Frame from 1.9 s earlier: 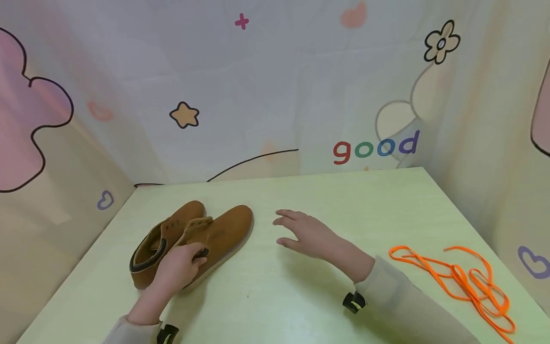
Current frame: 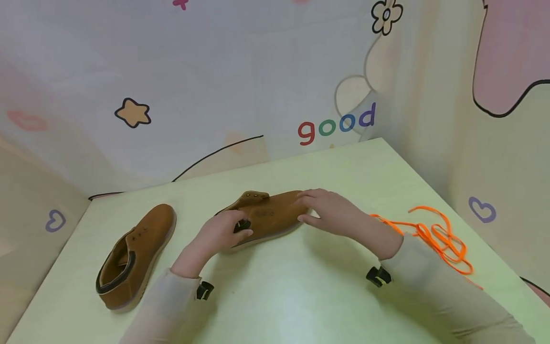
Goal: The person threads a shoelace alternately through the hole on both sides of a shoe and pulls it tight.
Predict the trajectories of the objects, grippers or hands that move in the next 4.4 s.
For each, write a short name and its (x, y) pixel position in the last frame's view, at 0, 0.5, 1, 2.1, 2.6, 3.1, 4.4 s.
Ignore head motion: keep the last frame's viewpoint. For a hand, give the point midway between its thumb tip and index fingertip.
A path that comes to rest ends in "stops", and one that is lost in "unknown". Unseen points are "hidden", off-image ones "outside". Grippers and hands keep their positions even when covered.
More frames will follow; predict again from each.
orange shoelace: (423, 233) (423, 233) hidden (336, 209) (311, 231) (295, 246) (291, 245)
left hand: (254, 226) (257, 222) (257, 219) (259, 212) (265, 211) (265, 211) (264, 216)
right hand: (301, 211) (386, 201) unknown

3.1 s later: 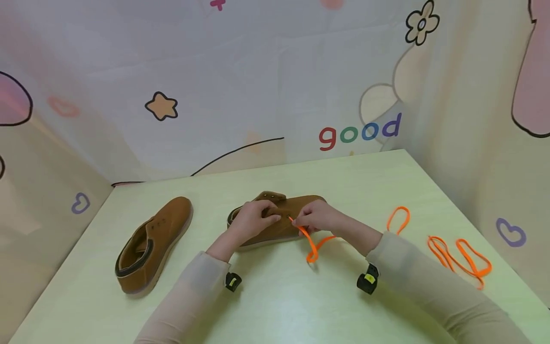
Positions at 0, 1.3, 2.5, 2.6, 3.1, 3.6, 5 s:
orange shoelace: (316, 251) (312, 250) (301, 212) (300, 209) (317, 225) (308, 235) (284, 213)
left hand: (282, 213) (282, 218) (278, 216) (274, 208) (273, 199) stops
right hand: (297, 223) (288, 214) unknown

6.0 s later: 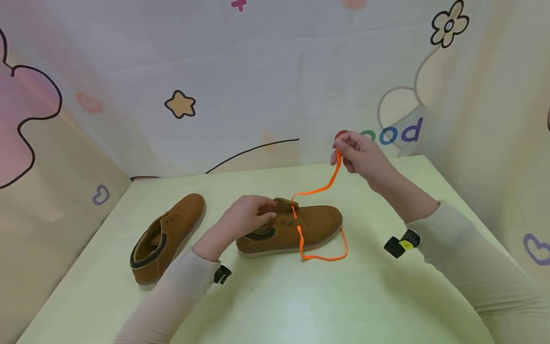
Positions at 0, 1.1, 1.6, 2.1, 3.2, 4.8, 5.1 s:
orange shoelace: (297, 216) (301, 243) (302, 234) (303, 235) (295, 219) hidden (301, 228)
left hand: (279, 210) (285, 221) (285, 221) (286, 221) (286, 223) (282, 202) (282, 200)
right hand: (331, 150) (298, 222) (291, 218) (295, 219) (253, 152) unknown

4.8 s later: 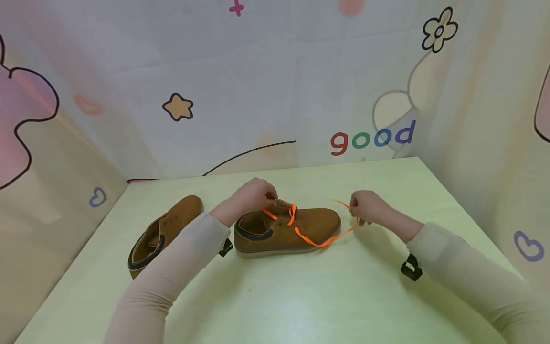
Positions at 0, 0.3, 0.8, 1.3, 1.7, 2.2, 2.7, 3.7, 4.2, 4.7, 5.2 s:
orange shoelace: hidden (298, 228) (296, 226) (295, 225) (295, 224) (294, 224) (294, 224) (288, 209) (291, 211) (292, 220) (281, 221)
left hand: (279, 202) (279, 201) (278, 200) (279, 200) (278, 201) (279, 201) (278, 200) (279, 201) (277, 202) (280, 220) (278, 220)

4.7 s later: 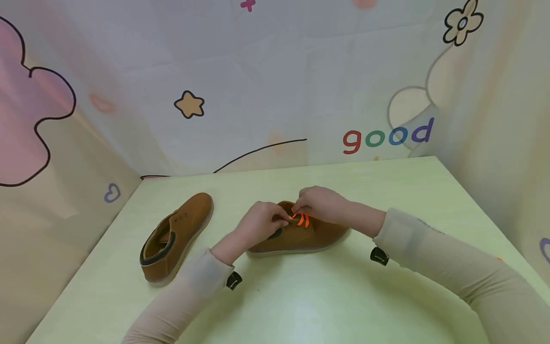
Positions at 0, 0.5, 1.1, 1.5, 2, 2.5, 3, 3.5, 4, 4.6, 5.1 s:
orange shoelace: (302, 220) (291, 220) (284, 215) (300, 213) (301, 218) (300, 218) (299, 219) (297, 212) (297, 212) (298, 215) (296, 222)
left hand: (290, 220) (288, 220) (286, 222) (287, 224) (278, 214) (260, 213) (260, 214) (258, 214) (263, 208) (282, 201) (281, 199)
right hand: (298, 211) (294, 216) (288, 211) (307, 162) (320, 193) unknown

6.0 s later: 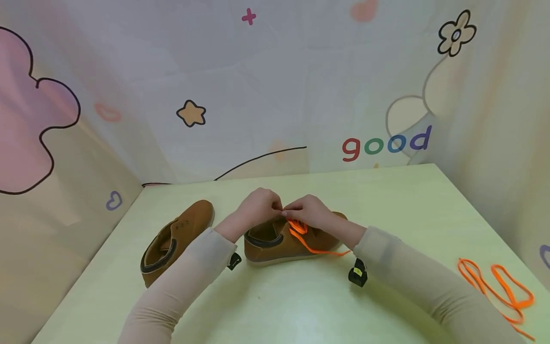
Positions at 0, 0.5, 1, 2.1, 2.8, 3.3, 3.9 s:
brown suede shoe: (296, 240) (297, 238) (300, 238) (300, 238) (300, 238) (309, 235) (336, 225)
orange shoelace: (298, 229) (296, 223) (300, 222) (303, 223) (303, 223) (314, 220) (343, 208)
left hand: (285, 211) (288, 210) (288, 212) (268, 226) (268, 228) (279, 228) (310, 221)
right hand: (285, 211) (291, 203) (302, 159) (329, 213) (357, 247) (353, 257) (359, 259)

